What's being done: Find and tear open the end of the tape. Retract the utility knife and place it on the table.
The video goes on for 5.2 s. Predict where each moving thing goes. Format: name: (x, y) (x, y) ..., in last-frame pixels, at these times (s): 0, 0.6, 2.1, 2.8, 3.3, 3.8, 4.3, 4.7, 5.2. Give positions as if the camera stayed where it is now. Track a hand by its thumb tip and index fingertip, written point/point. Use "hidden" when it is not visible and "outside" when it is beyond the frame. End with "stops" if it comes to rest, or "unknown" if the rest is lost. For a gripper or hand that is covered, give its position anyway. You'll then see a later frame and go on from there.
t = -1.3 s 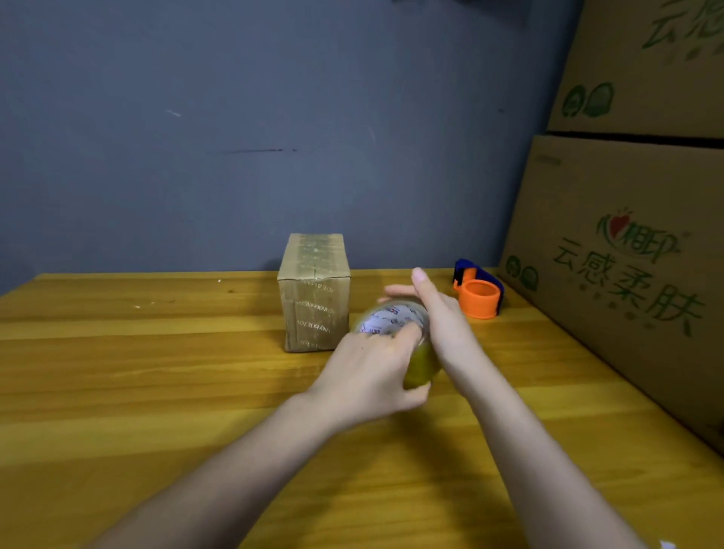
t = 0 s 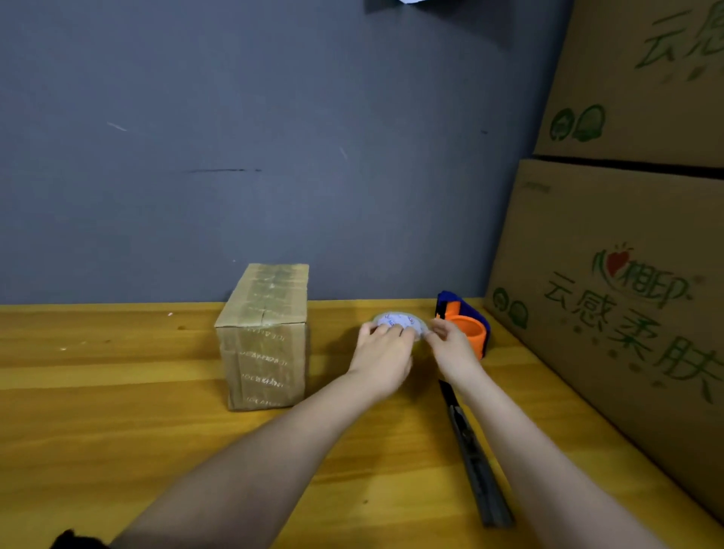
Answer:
black utility knife: (477, 462) (477, 462) (374, 360) (359, 382) (357, 389) (367, 382) (359, 371) (364, 354) (357, 349)
left hand: (407, 351)/(412, 330) (414, 360)/(417, 326) (364, 384)/(368, 415) (360, 425)/(375, 418) (365, 440)/(386, 421) (365, 431)/(381, 407) (367, 421)/(368, 406) (368, 387)/(355, 362) (353, 376)/(351, 367)
right hand: (424, 331)/(431, 316) (425, 338)/(429, 320) (364, 357)/(352, 371) (344, 396)/(341, 360) (340, 414)/(336, 380) (351, 400)/(355, 367) (354, 395)/(358, 367) (357, 368)/(367, 352) (350, 359)/(356, 359)

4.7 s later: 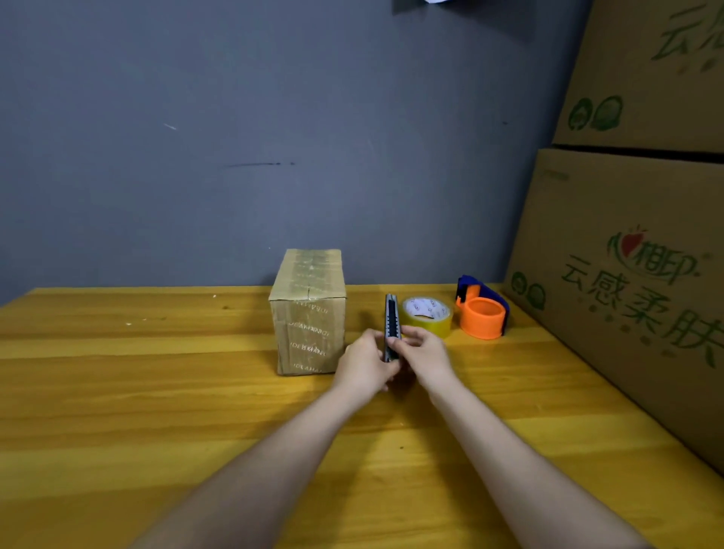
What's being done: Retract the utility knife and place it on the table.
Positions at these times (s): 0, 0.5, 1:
left hand: (398, 355)/(385, 335) (383, 348)/(380, 342) (377, 349)/(376, 345)
right hand: (387, 340)/(395, 328) (379, 334)/(383, 335) (391, 336)/(394, 355)

